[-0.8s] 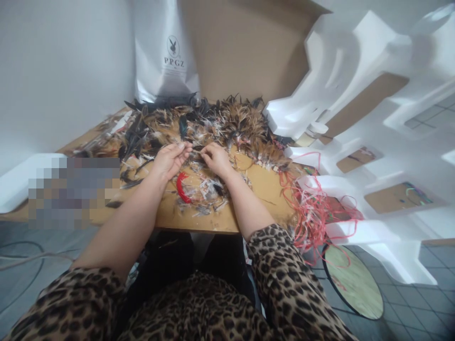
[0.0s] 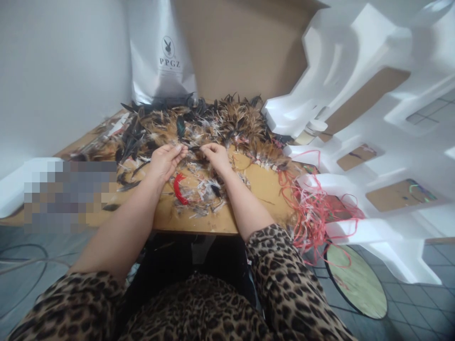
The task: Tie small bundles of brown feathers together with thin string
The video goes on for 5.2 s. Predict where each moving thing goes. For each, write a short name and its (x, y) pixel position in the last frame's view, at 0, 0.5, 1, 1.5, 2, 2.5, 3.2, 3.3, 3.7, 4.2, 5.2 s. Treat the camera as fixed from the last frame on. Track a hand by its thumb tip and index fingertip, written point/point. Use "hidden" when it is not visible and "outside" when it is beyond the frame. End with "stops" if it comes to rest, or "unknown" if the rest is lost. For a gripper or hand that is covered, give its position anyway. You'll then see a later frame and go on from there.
small bundle of brown feathers: (173, 133) (188, 142) (182, 141) (183, 141) (185, 143) (184, 142) (172, 139) (174, 140) (176, 143) (177, 139) (185, 140)
left hand: (183, 147)/(182, 148) (193, 156)/(194, 155) (189, 154)/(190, 153) (192, 156)/(192, 155) (195, 157)/(195, 158) (192, 156)/(192, 157) (187, 152)/(188, 151) (189, 153)/(189, 152) (190, 155)/(190, 153) (189, 150)/(189, 151) (193, 155)/(192, 156)
right hand: (202, 148)/(201, 151) (193, 153)/(195, 156) (196, 147)/(197, 149) (193, 149)/(193, 151) (193, 150)/(194, 152) (195, 148)/(195, 150) (212, 138)/(212, 139) (214, 134)/(214, 136) (202, 139)/(204, 141) (211, 136)/(208, 141) (192, 146)/(194, 150)

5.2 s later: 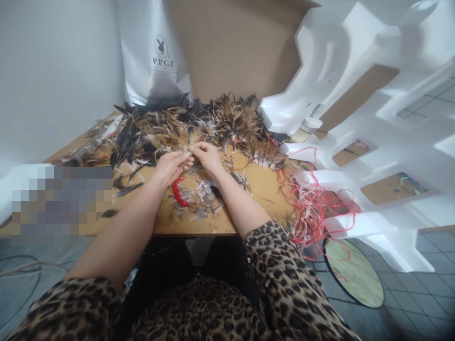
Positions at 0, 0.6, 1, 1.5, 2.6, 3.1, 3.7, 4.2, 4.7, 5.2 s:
small bundle of brown feathers: (182, 141) (162, 138) (166, 139) (167, 139) (175, 140) (182, 144) (182, 143) (172, 138) (167, 137) (172, 138)
left hand: (191, 156)/(190, 157) (176, 147)/(176, 148) (178, 149)/(178, 151) (179, 150)/(178, 151) (185, 151)/(185, 152) (190, 157)/(190, 159) (193, 158)/(193, 159) (184, 151)/(184, 152) stops
right hand: (190, 147)/(192, 151) (199, 150)/(198, 151) (199, 153)/(199, 151) (204, 151)/(205, 151) (191, 145)/(198, 151) (192, 146)/(198, 151) (190, 149)/(194, 153) (194, 145)/(195, 147) (195, 153)/(196, 154) (200, 156)/(197, 157)

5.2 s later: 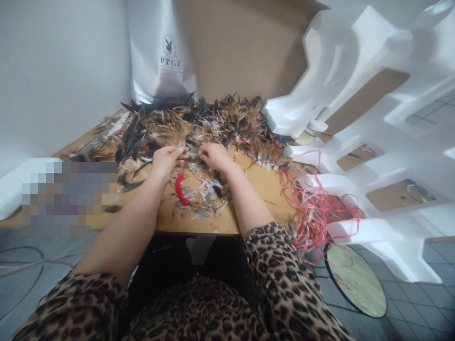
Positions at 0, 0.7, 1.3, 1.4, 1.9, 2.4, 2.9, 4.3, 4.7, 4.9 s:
right hand: (203, 155)/(201, 156) (203, 146)/(203, 146) (191, 145)/(196, 150) (191, 146)/(196, 150) (200, 143)/(200, 146) (209, 148)/(208, 148) (211, 148)/(212, 152) (193, 145)/(195, 148) (191, 147)/(194, 150) (190, 148)/(193, 151)

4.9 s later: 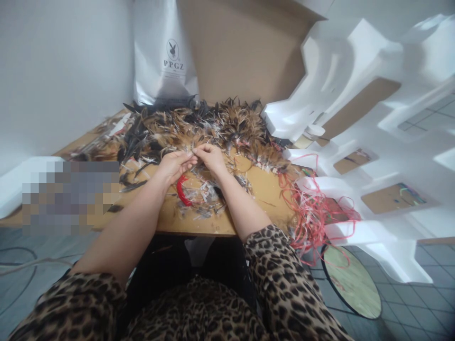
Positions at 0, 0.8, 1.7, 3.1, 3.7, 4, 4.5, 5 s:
right hand: (192, 149)/(195, 152) (210, 145)/(210, 147) (213, 151)/(213, 154) (200, 149)/(201, 157) (200, 149)/(202, 154) (200, 150)/(201, 154) (216, 155)/(219, 162) (216, 150)/(215, 154)

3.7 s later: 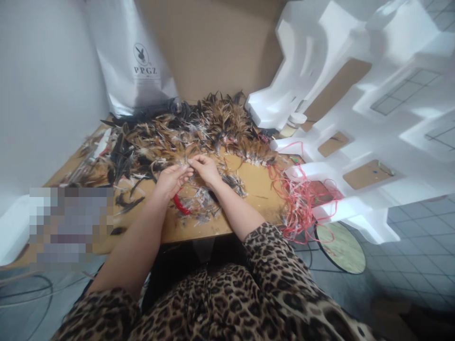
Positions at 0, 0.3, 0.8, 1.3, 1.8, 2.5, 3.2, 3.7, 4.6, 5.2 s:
small bundle of brown feathers: (179, 154) (180, 154) (177, 153) (179, 153) (178, 153) (182, 155) (184, 155) (179, 151) (188, 155) (188, 157)
right hand: (189, 160)/(192, 163) (189, 160)/(191, 163) (206, 159)/(210, 165) (204, 155)/(204, 159) (197, 154)/(197, 159) (190, 161)/(193, 164) (191, 162)/(192, 165) (195, 158)/(195, 158) (188, 166)/(192, 171) (189, 168)/(191, 170)

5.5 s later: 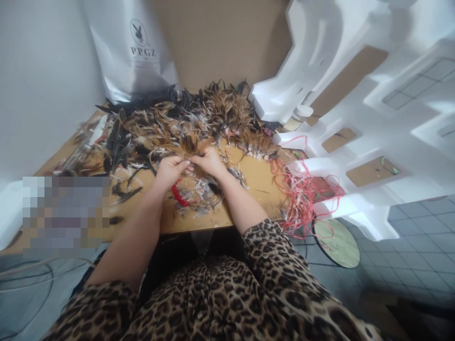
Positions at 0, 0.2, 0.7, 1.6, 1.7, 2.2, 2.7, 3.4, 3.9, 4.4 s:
small bundle of brown feathers: (189, 147) (188, 146) (173, 142) (174, 146) (173, 146) (169, 144) (168, 144) (172, 147) (162, 139) (176, 148)
left hand: (190, 163)/(191, 166) (190, 164)/(191, 166) (182, 155)/(183, 157) (184, 161)/(185, 161) (184, 160)/(184, 161) (181, 157)/(181, 158) (180, 157)/(181, 157) (182, 161)/(183, 159) (174, 153)/(173, 155) (186, 162)/(187, 163)
right hand: (189, 157)/(192, 162) (188, 158)/(192, 161) (202, 173)/(202, 172) (197, 173)/(197, 172) (195, 176)/(195, 175) (196, 168)/(194, 171) (192, 173)/(191, 175) (200, 161)/(198, 162) stops

